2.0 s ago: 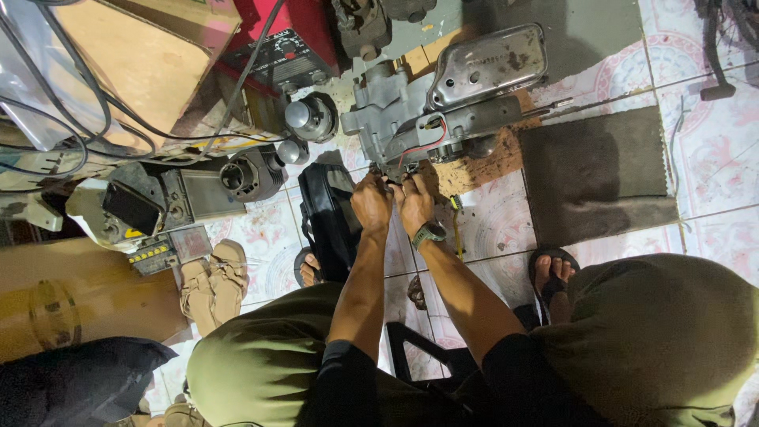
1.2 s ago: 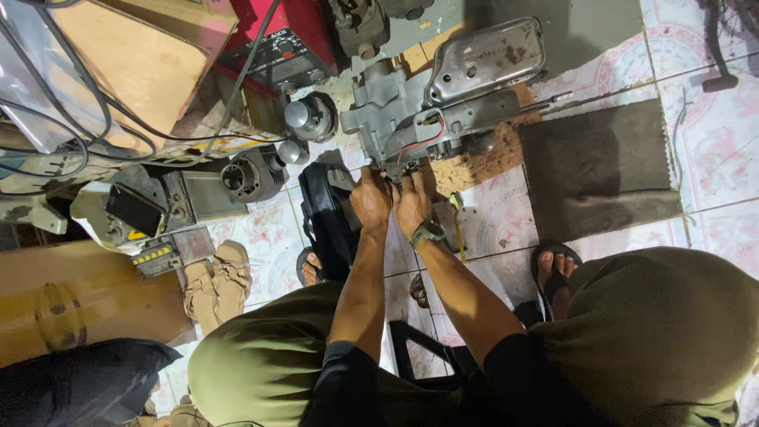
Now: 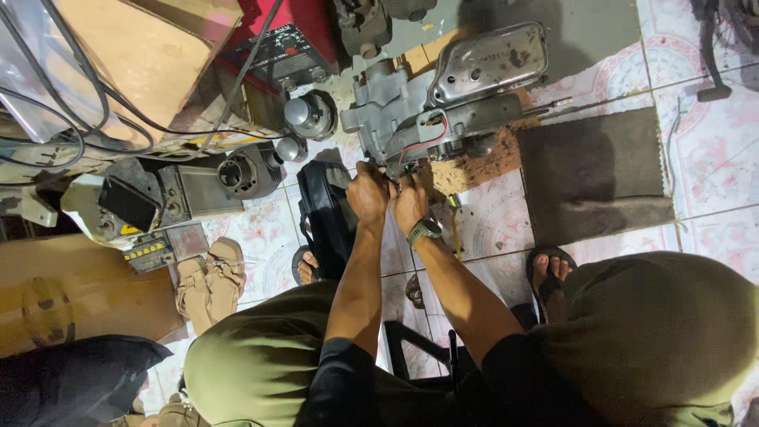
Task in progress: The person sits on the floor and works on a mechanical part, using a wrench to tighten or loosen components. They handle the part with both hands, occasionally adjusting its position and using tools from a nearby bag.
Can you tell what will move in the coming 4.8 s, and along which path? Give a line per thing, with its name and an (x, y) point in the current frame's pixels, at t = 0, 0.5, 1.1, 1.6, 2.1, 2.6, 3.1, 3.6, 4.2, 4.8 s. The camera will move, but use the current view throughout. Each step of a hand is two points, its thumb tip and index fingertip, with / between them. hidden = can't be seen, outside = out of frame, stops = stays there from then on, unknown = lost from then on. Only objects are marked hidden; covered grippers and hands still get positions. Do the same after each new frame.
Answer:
right hand: (385, 178)/(396, 175) (388, 177)/(396, 174) (386, 182)/(397, 180) (392, 181)/(399, 180) (389, 184)/(422, 151) (383, 187)/(418, 162) (386, 188)/(419, 162) (384, 186)/(415, 163) (380, 185)/(419, 159) (386, 187)/(419, 167)

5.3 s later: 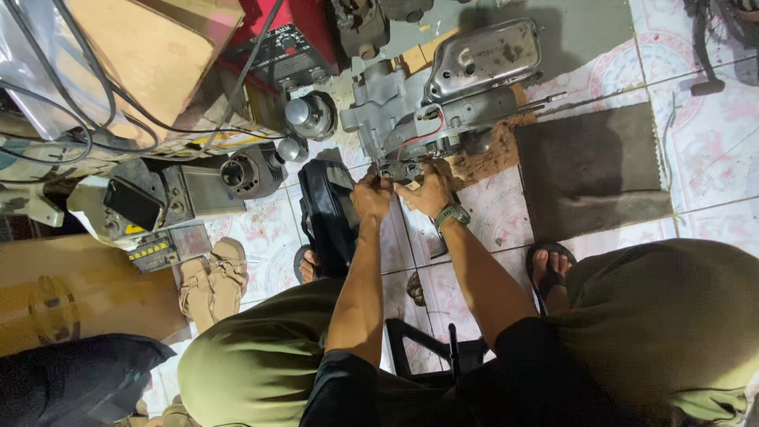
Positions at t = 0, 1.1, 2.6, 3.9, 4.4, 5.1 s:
small grey metal engine part: (398, 172) (402, 210) (480, 203) (424, 230) (397, 252) (303, 269)
left hand: (392, 178)/(382, 173) (402, 213)/(381, 209) (481, 205)/(457, 197) (415, 233)/(394, 221) (370, 247)/(375, 241) (275, 253)/(300, 250)
right hand: (388, 186)/(415, 160) (425, 204)/(419, 203) (541, 150)/(538, 157) (457, 200)/(454, 204) (409, 246)/(424, 259) (321, 255)/(312, 241)

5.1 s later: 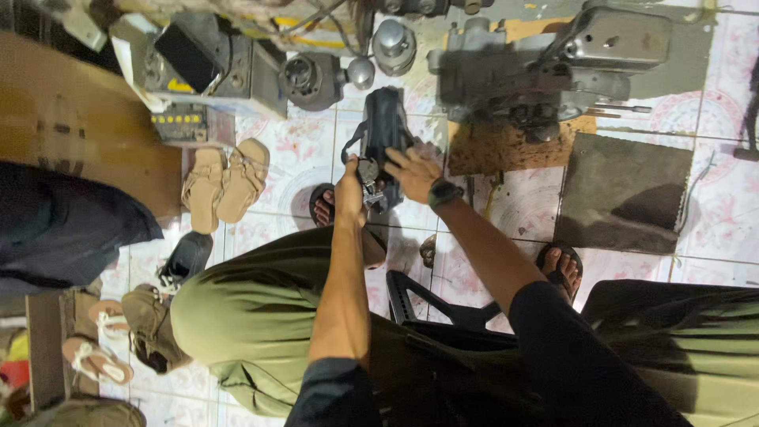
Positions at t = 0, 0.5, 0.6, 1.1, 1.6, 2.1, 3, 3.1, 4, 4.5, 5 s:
small grey metal engine part: (370, 181) (353, 180) (353, 182) (347, 185) (345, 189) (348, 190) (350, 188) (351, 189) (353, 185) stops
black zippered tool bag: (384, 140) (396, 148) (396, 148) (390, 146) (393, 149) (392, 147) (397, 149) stops
left hand: (355, 153)/(370, 164) (339, 160)/(359, 169) (336, 165)/(361, 171) (332, 165)/(358, 174) (330, 171)/(356, 179) (332, 171)/(358, 180) stops
right hand: (388, 176)/(381, 161) (429, 183)/(418, 170) (419, 181)/(416, 175) (379, 163)/(359, 169) (381, 170)/(368, 164) (365, 165)/(356, 161) (382, 147)/(397, 144) (388, 147)/(398, 140) (386, 173)/(391, 163) (387, 176)/(389, 170) (392, 170)/(402, 174)

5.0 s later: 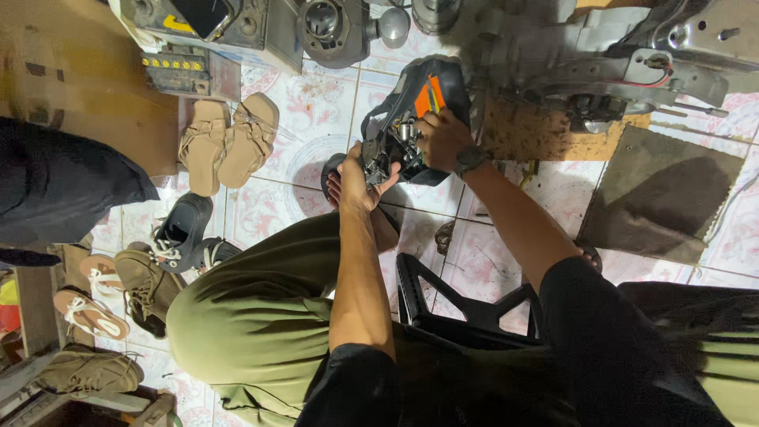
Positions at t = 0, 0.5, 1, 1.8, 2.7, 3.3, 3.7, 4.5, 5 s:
left hand: (358, 147)/(381, 155) (360, 150)/(380, 150) (360, 145)/(384, 154) (361, 151)/(381, 153) (374, 148)/(386, 167) (373, 149)/(387, 173) (370, 153)/(384, 161) (367, 147)/(386, 163) (365, 144)/(386, 160)
right hand: (418, 149)/(429, 154) (418, 175)/(419, 134) (428, 159)/(417, 137) (418, 114)/(415, 115) (402, 150)/(395, 144) (403, 132)/(402, 134) (438, 92)/(406, 82) (382, 139)/(388, 119) (409, 146)/(412, 144)

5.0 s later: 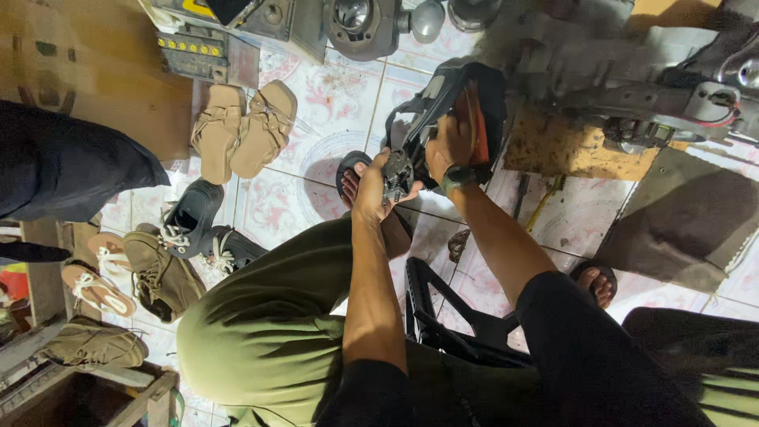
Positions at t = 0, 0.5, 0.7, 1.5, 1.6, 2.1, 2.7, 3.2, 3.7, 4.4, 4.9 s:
small grey metal engine part: (397, 177) (398, 176) (395, 176) (395, 171) (396, 172) (395, 166) (407, 144) (408, 152) (622, 236) (674, 286) (662, 294)
black zippered tool bag: (454, 122) (457, 120) (453, 123) (453, 125) (451, 126) (454, 122) (439, 123) stops
small silver wrench: hidden hidden hidden hidden hidden hidden hidden (538, 161) outside outside outside
left hand: (390, 151)/(410, 167) (389, 150)/(411, 166) (386, 148)/(409, 162) (383, 147)/(408, 156) (385, 148)/(408, 156) (382, 143)/(405, 150) (392, 127)/(415, 130) (391, 134)/(414, 133) (653, 209)/(659, 205) (709, 262)/(700, 278) (690, 257)/(685, 288)
right hand: (433, 151)/(436, 149) (463, 118)/(461, 108) (444, 122)/(446, 108) (429, 139)/(439, 132) (420, 145)/(439, 130) (445, 136)/(461, 129) (460, 120)/(471, 121) (561, 163)/(553, 155) outside outside outside

